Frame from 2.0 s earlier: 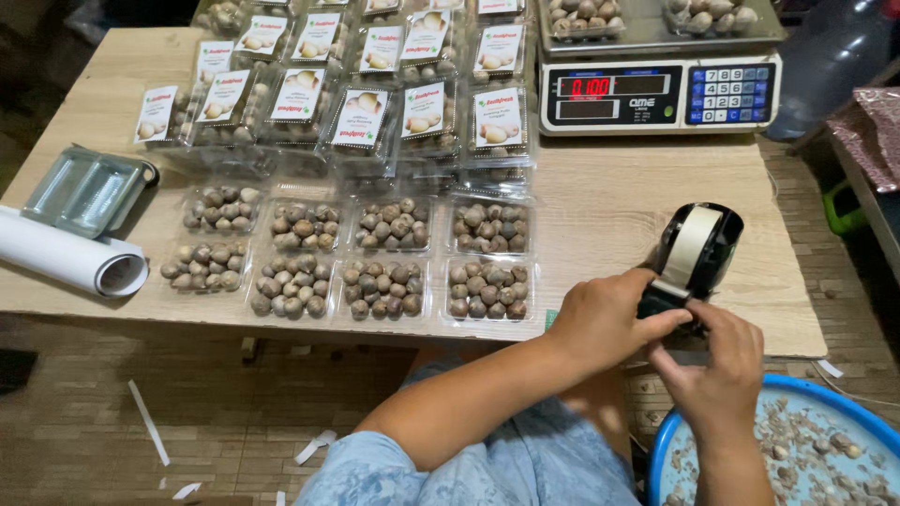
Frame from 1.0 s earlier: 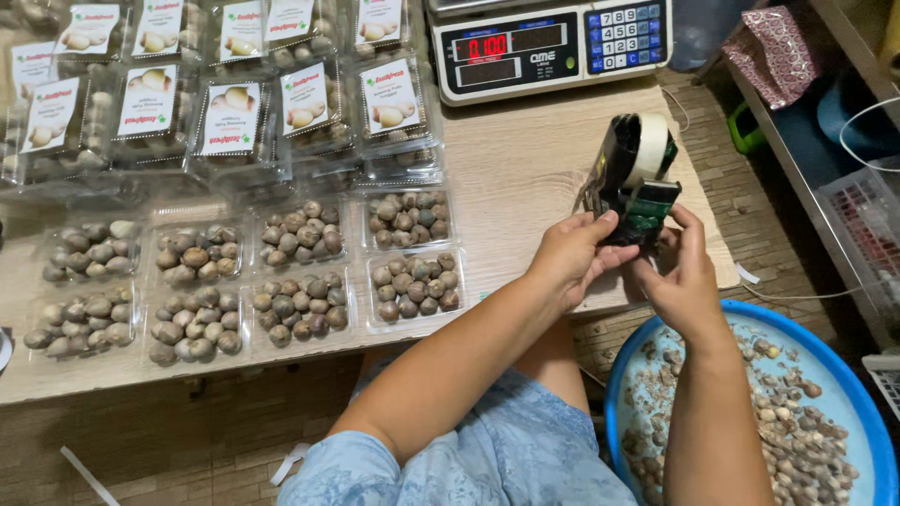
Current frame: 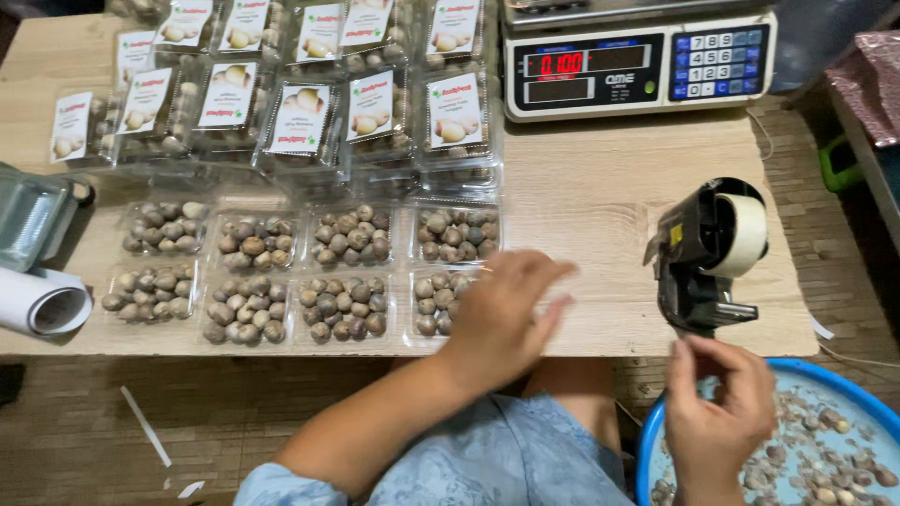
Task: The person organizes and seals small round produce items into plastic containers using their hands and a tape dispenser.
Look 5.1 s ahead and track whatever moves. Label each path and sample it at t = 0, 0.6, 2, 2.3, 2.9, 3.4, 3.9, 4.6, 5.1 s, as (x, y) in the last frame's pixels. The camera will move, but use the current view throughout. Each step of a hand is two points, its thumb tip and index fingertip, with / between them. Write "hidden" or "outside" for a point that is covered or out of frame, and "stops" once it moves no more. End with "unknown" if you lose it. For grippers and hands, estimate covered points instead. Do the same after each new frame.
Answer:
clear plastic container of garlic: (457, 235) (452, 228) (473, 222) (560, 279) (618, 316) (630, 345) (630, 345) (630, 345) (618, 319)
left hand: (568, 300)/(572, 269) (422, 245)/(407, 229) (445, 250)/(426, 208) (525, 308)/(526, 261) (636, 356)/(617, 318) (666, 329)/(728, 254) (660, 331)/(725, 254) (676, 319)/(706, 251) (584, 376)/(650, 320)
right hand: (686, 342)/(693, 340) (492, 246)/(508, 234) (507, 227)/(524, 224) (603, 283)/(620, 276) (702, 303)/(744, 292) (747, 299)/(752, 302) (768, 320)/(764, 314) (774, 338)/(781, 342) (698, 407)/(752, 389)

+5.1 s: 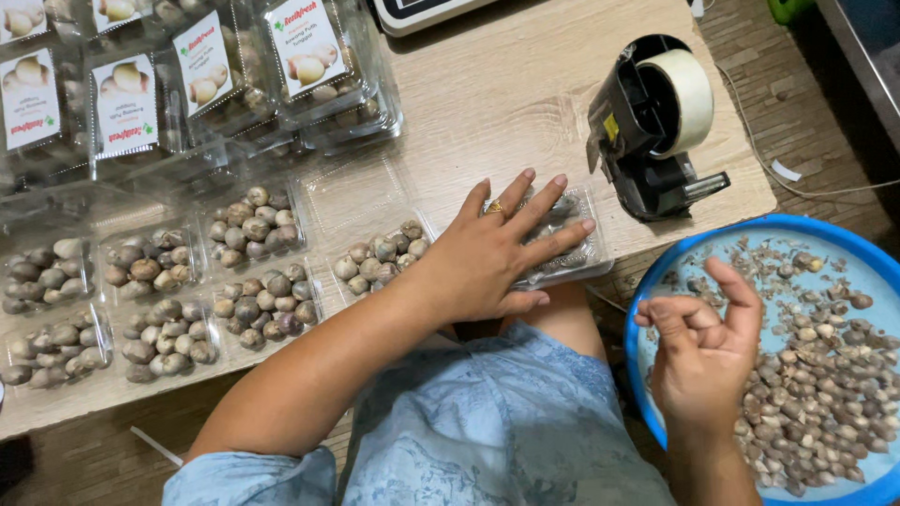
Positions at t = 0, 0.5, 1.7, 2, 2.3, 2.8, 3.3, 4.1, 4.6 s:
clear plastic container of garlic: (554, 236) (552, 236) (515, 207) (491, 141) stops
clear plastic container of garlic: (380, 257) (380, 257) (380, 257) (380, 257) (385, 269) (410, 281) (465, 254) (483, 302) (483, 302)
left hand: (541, 303)/(591, 226) (532, 305)/(592, 227) (508, 268)/(504, 189) (327, 184)/(323, 184) (326, 186)/(321, 180) (361, 232)/(346, 214) (507, 333)/(505, 254) (620, 207)/(648, 115) (608, 195)/(617, 111)
right hand: (661, 302)/(713, 268) (567, 291)/(597, 298) (540, 239)/(540, 251) (515, 197)/(517, 194) (430, 289)/(426, 290) (509, 285)/(509, 263) (704, 166)/(711, 164) (716, 200)/(719, 200) (705, 200)/(717, 202)

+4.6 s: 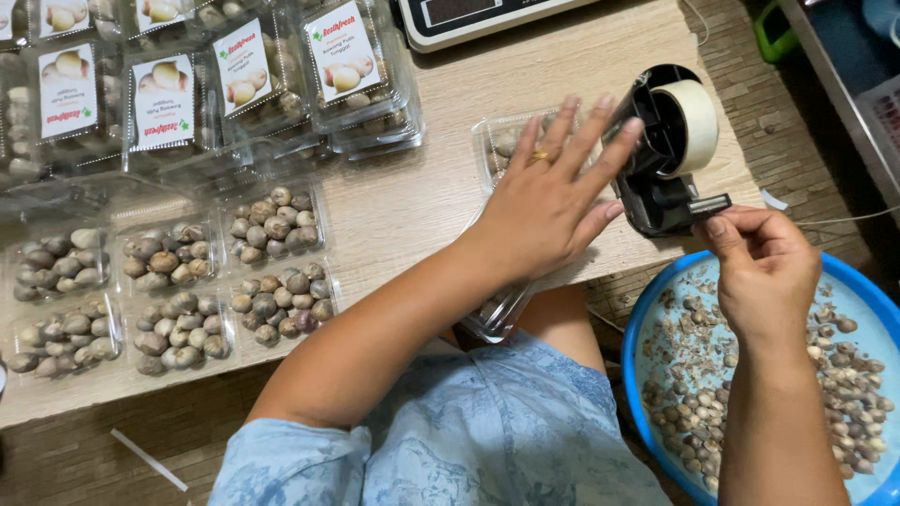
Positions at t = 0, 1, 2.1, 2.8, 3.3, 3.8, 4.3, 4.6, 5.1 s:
clear plastic container of garlic: (509, 149) (509, 149) (509, 149) (509, 149) (506, 136) (503, 124) hidden hidden hidden
clear plastic container of garlic: (498, 306) (510, 256) (511, 251) (506, 258) (574, 144) (515, 103) (478, 66) stops
left hand: (623, 207)/(636, 128) (513, 322)/(542, 227) (517, 322)/(543, 226) (504, 324)/(522, 219) (547, 201)/(601, 94) (512, 207)/(555, 98) (276, 328)/(254, 279) (182, 199)/(103, 145) (193, 210)/(178, 205)
right hand: (712, 217)/(723, 219) (585, 309)/(606, 293) (533, 305)/(552, 298) (526, 314)/(515, 308) (562, 200)/(569, 191) (535, 141)/(537, 117) (399, 185)/(410, 141) (329, 233)/(336, 228) (322, 222)/(333, 219)

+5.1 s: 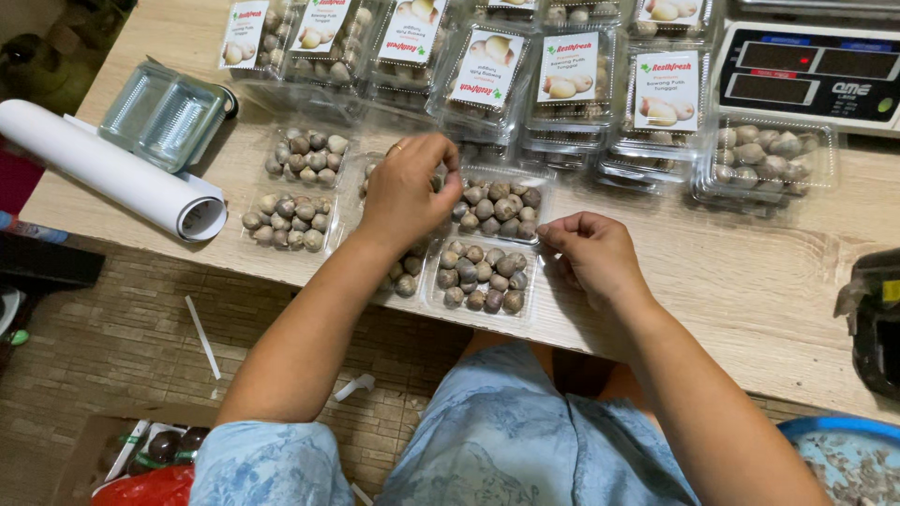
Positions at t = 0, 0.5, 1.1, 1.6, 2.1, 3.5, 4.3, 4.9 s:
clear plastic container of garlic: (498, 208) (501, 207) (587, 232) (717, 323) (706, 328) (714, 365) (721, 324) (716, 325)
left hand: (453, 177)/(453, 169) (462, 179)/(474, 168) (546, 197)/(568, 190) (668, 375)/(732, 349) (748, 382)/(836, 338) (746, 410)/outside (713, 380)/(781, 318) (699, 417)/(777, 321)
right hand: (543, 233)/(549, 235) (547, 223)/(549, 227) (647, 257)/(647, 259) (858, 372)/(859, 370) outside outside (797, 434)/(827, 426) (715, 385)/(738, 395)

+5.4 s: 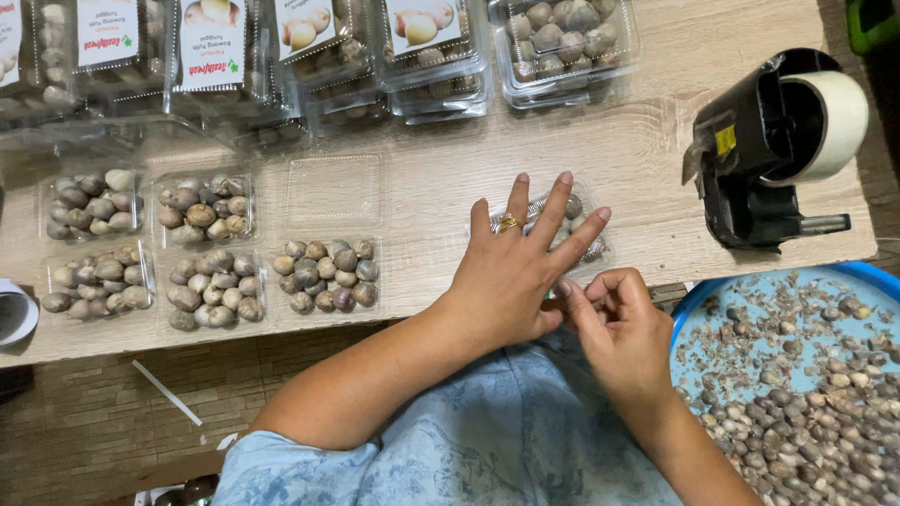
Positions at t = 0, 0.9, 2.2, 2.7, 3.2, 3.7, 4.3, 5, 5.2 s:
black tape dispenser: (773, 149) (773, 149) (773, 149) (773, 149) (773, 149) (773, 149) (773, 149) (730, 127) (725, 130)
clear plastic container of garlic: (558, 232) (555, 224) (570, 140) stops
clear plastic container of garlic: (326, 275) (326, 275) (326, 275) (321, 269) (416, 271) (461, 257) (480, 251) stops
left hand: (559, 309)/(606, 212) (544, 310)/(594, 208) (318, 183)/(299, 160) (305, 176)/(289, 161) (353, 193)/(333, 169) (475, 304)/(481, 279) (511, 296)/(511, 259) (503, 294)/(507, 256) (503, 295)/(505, 257)
right hand: (569, 288)/(593, 302) (584, 271)/(577, 269) (431, 296)/(441, 296) (356, 309)/(358, 307) (486, 301)/(481, 288) (763, 240)/(741, 249) (835, 189)/(838, 203) (822, 190)/(808, 192) (797, 212)/(800, 215)

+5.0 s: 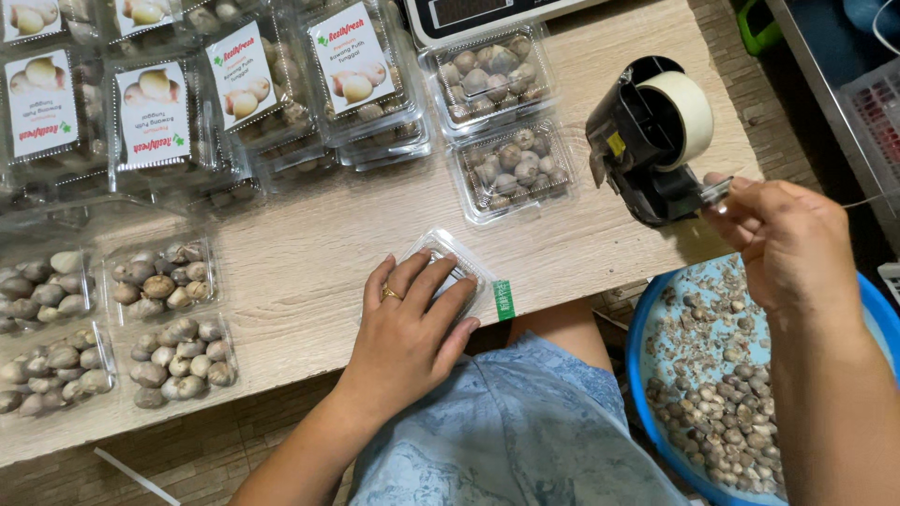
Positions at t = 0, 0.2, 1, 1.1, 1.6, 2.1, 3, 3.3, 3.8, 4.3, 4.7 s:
clear plastic container of garlic: (443, 277) (445, 276) (443, 281) (443, 281) (442, 285) (440, 284) (437, 287) (468, 264) (520, 149) (505, 149) (505, 149)
left hand: (473, 320)/(471, 283) (473, 321)/(470, 285) (445, 348)/(467, 272) (445, 349)/(468, 271) (448, 351)/(467, 271) (444, 352)/(467, 272) (438, 357)/(461, 269) (463, 333)/(487, 243) (499, 222)/(531, 169) (36, 250)/outside (60, 212)/(17, 212)
right hand: (734, 187)/(724, 189) (719, 207)/(721, 209) (653, 282)/(658, 270) (615, 297)/(620, 278) (482, 339)/(505, 302) (471, 333)/(497, 316) (461, 336)/(453, 330) (483, 324)/(478, 316) (521, 201)/(539, 206) (246, 288)/(246, 279) (198, 285)/(211, 278)

